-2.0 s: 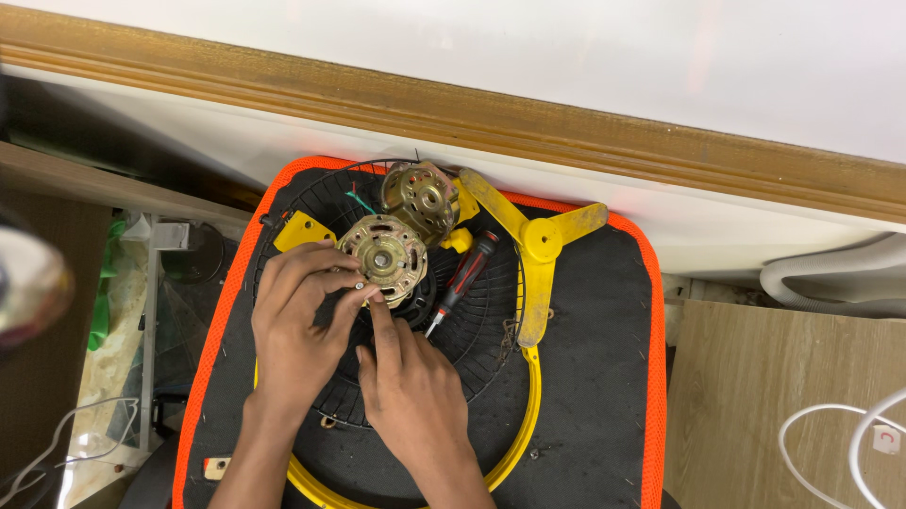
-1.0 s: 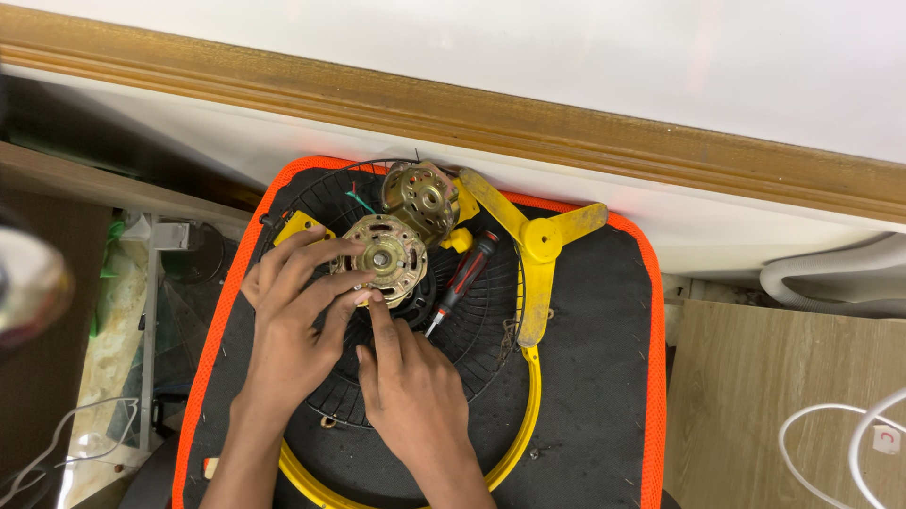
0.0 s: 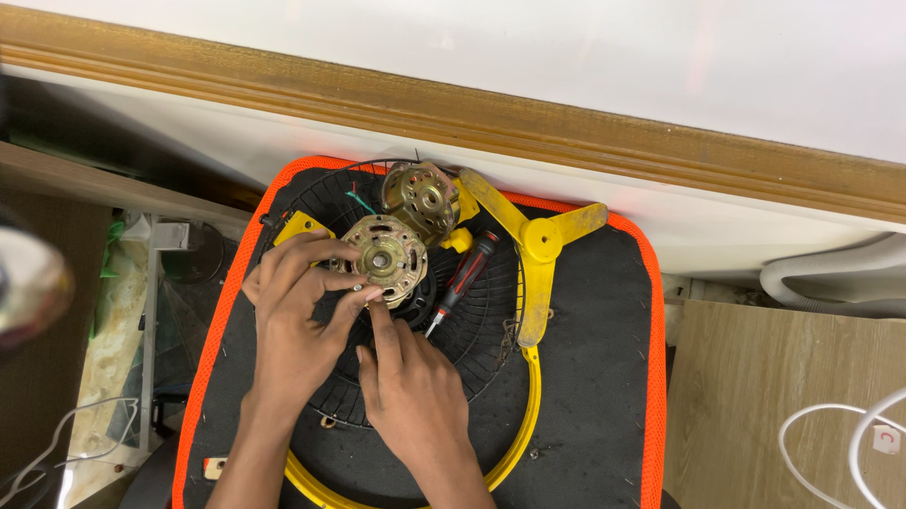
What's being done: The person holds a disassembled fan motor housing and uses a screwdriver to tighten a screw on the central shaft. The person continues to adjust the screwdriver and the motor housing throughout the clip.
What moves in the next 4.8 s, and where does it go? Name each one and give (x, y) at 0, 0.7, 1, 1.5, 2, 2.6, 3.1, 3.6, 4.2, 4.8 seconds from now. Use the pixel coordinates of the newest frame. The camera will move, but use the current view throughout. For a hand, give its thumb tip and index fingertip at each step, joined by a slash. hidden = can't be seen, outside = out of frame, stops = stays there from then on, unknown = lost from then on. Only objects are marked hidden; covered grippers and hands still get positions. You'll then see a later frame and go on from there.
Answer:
silver screw: (357, 287) (357, 285) (356, 287) (358, 284) (357, 286) (336, 306) (388, 340) (377, 332) (348, 310) (344, 302)
small yellow plastic clip: hidden hidden (365, 301) (365, 300) (364, 300) hidden hidden (391, 349) (397, 337) (415, 344)
left hand: (376, 294)/(362, 280) (370, 298)/(370, 276) (373, 290)/(358, 286) (377, 283)/(354, 283) (366, 295)/(367, 277) (358, 303)/(347, 292) (408, 348)/(404, 328) (398, 338)/(392, 320) (375, 311)/(367, 309) (336, 300)/(345, 284)
right hand: (363, 353)/(382, 298) (363, 355)/(382, 296) (362, 354)/(382, 295) (363, 353)/(382, 291) (364, 354)/(382, 295) (366, 349)/(394, 287) (391, 348)/(408, 292) (385, 350)/(402, 302) (395, 342)/(410, 305) (414, 358)/(422, 319)

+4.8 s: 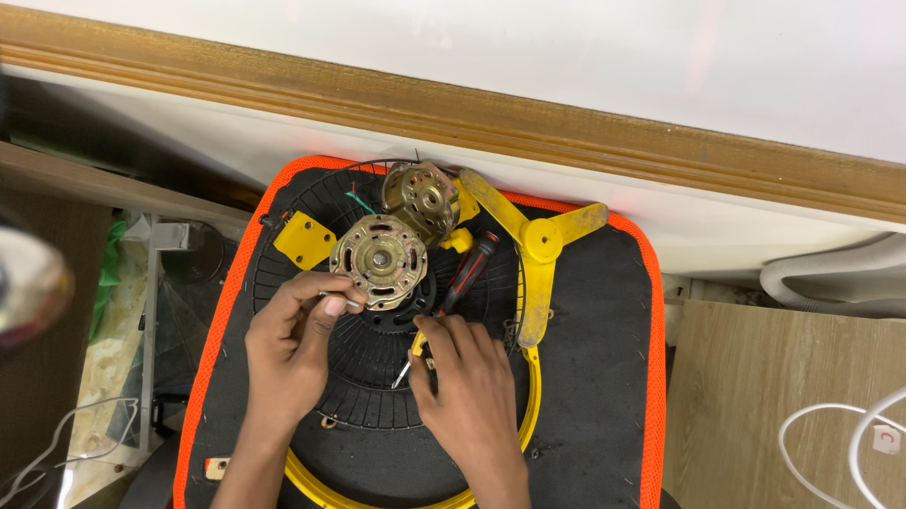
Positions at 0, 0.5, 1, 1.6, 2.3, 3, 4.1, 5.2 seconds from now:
brass motor housing with shaft: (379, 260) (379, 260) (379, 260) (379, 260) (382, 260) (393, 285) stops
silver screw: (347, 301) (367, 325) (399, 361) (433, 324) (429, 324) (444, 322) hidden hidden
small yellow plastic clip: (418, 344) (397, 338) stops
left hand: (339, 299)/(348, 283) (370, 316)/(363, 290) (400, 352)/(399, 293) (296, 284)/(289, 272) (397, 317)/(352, 224) (388, 338)/(391, 243) (391, 336)/(392, 253) (393, 336)/(392, 253)
right hand: (416, 357)/(424, 318) (410, 349)/(425, 314) (388, 370)/(396, 322) (432, 332)/(430, 308) (431, 334)/(429, 313) (444, 329)/(440, 308) (412, 348)/(405, 323) (411, 342)/(404, 321)

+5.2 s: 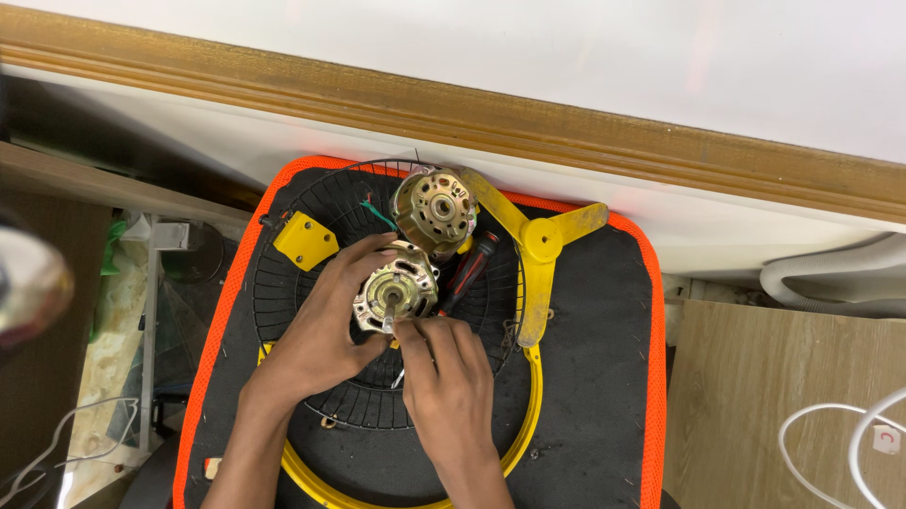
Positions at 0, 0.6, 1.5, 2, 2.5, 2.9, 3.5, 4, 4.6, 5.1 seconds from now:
brass motor housing with shaft: (395, 288) (395, 289) (395, 289) (394, 289) (395, 286) (394, 284) (392, 279) (391, 276) (392, 278) (358, 272)
red and black screwdriver: (464, 276) (464, 276) (464, 276) (464, 276) (464, 276) (462, 289) (463, 310) (526, 325) (569, 321) (553, 325)
left hand: (393, 337)/(392, 254) (390, 338)/(394, 256) (394, 336)/(393, 254) (393, 339)/(392, 254) (394, 336)/(389, 247) (398, 339)/(383, 242) (395, 332)/(387, 253) (395, 326)/(366, 293) (401, 331)/(392, 249) (353, 326)/(365, 263)
right hand: (411, 343)/(405, 322) (384, 338)/(412, 320) (394, 328)/(411, 328) (387, 343)/(417, 315) (434, 314)/(479, 282) (442, 315)/(488, 268) (462, 347)/(491, 275) (479, 344)/(629, 299) (524, 331)/(673, 320) (508, 334)/(666, 332)

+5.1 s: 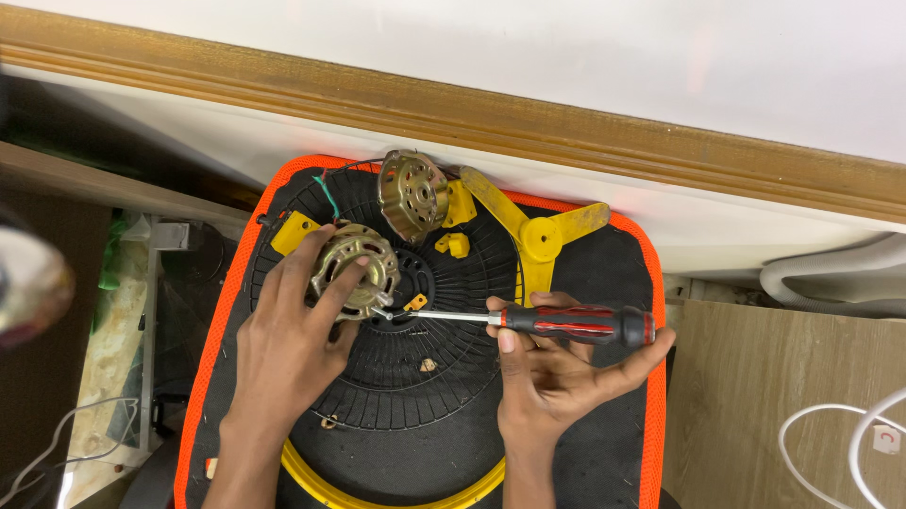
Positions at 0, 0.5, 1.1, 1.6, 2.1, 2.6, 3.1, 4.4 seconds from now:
brass motor housing with shaft: (354, 271) (356, 266) (389, 276) (390, 279) (389, 278) (390, 278) (390, 278) (353, 271)
red and black screwdriver: (549, 322) (547, 323) (574, 338) (581, 341) (567, 340) (574, 360) (567, 358) (533, 359)
left hand: (349, 325)/(361, 262) (384, 309)/(350, 260) (412, 329)/(410, 299) (419, 329)/(427, 314) (432, 336)/(428, 321) (429, 333)/(421, 327) (427, 333)/(425, 327) (389, 298)/(390, 289)
right hand: (505, 332)/(662, 329) (501, 327)/(644, 346) (531, 335)/(682, 370) (538, 334)/(686, 372) (523, 338)/(674, 368) (530, 353)/(689, 399) (521, 357)/(681, 391) (514, 360)/(647, 400)

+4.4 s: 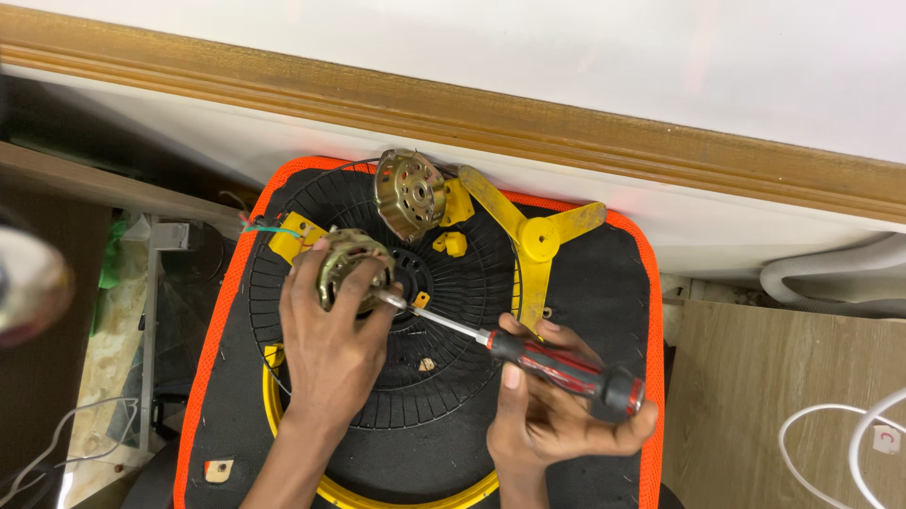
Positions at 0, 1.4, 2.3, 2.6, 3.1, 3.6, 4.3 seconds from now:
brass motor housing with shaft: (354, 273) (322, 260) (320, 262) (304, 261) (320, 263) stops
red and black screwdriver: (535, 359) (510, 292) (506, 288) (494, 284) (500, 293) stops
left hand: (390, 299)/(392, 291) (341, 300)/(354, 272) (328, 312)/(356, 272) (314, 310)/(344, 270) (324, 312)/(353, 279) stops
right hand: (515, 360)/(649, 400) (499, 310)/(607, 302) (492, 309)/(604, 287) (483, 309)/(593, 280) (484, 304)/(590, 289) (484, 302)/(588, 284) (489, 311)/(585, 286)

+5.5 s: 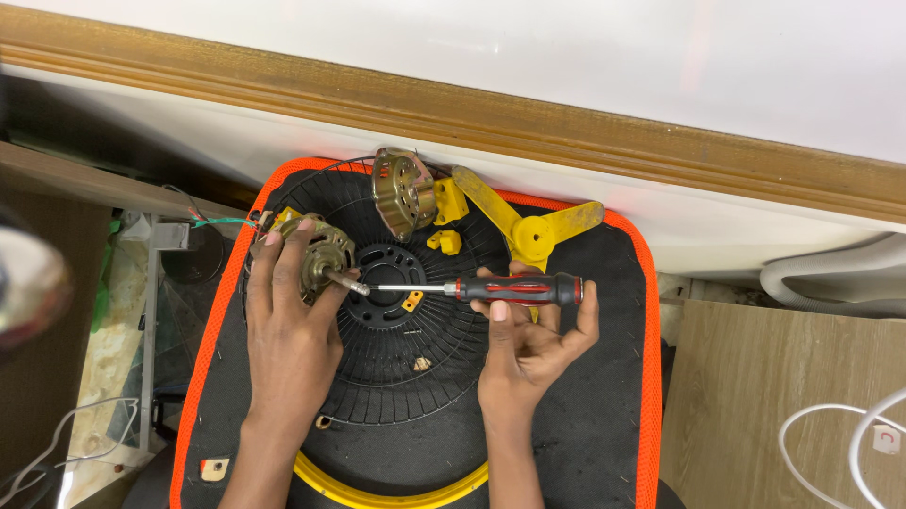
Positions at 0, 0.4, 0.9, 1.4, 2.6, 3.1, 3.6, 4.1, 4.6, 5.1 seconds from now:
right hand: (493, 308)/(583, 285) (495, 311)/(580, 289) (489, 306)/(585, 287) (492, 311)/(585, 291) (487, 318)/(579, 297) (488, 315)/(583, 296) (486, 314)/(585, 297) (485, 321)/(583, 299) (479, 323)/(583, 301) (464, 329)/(585, 310)

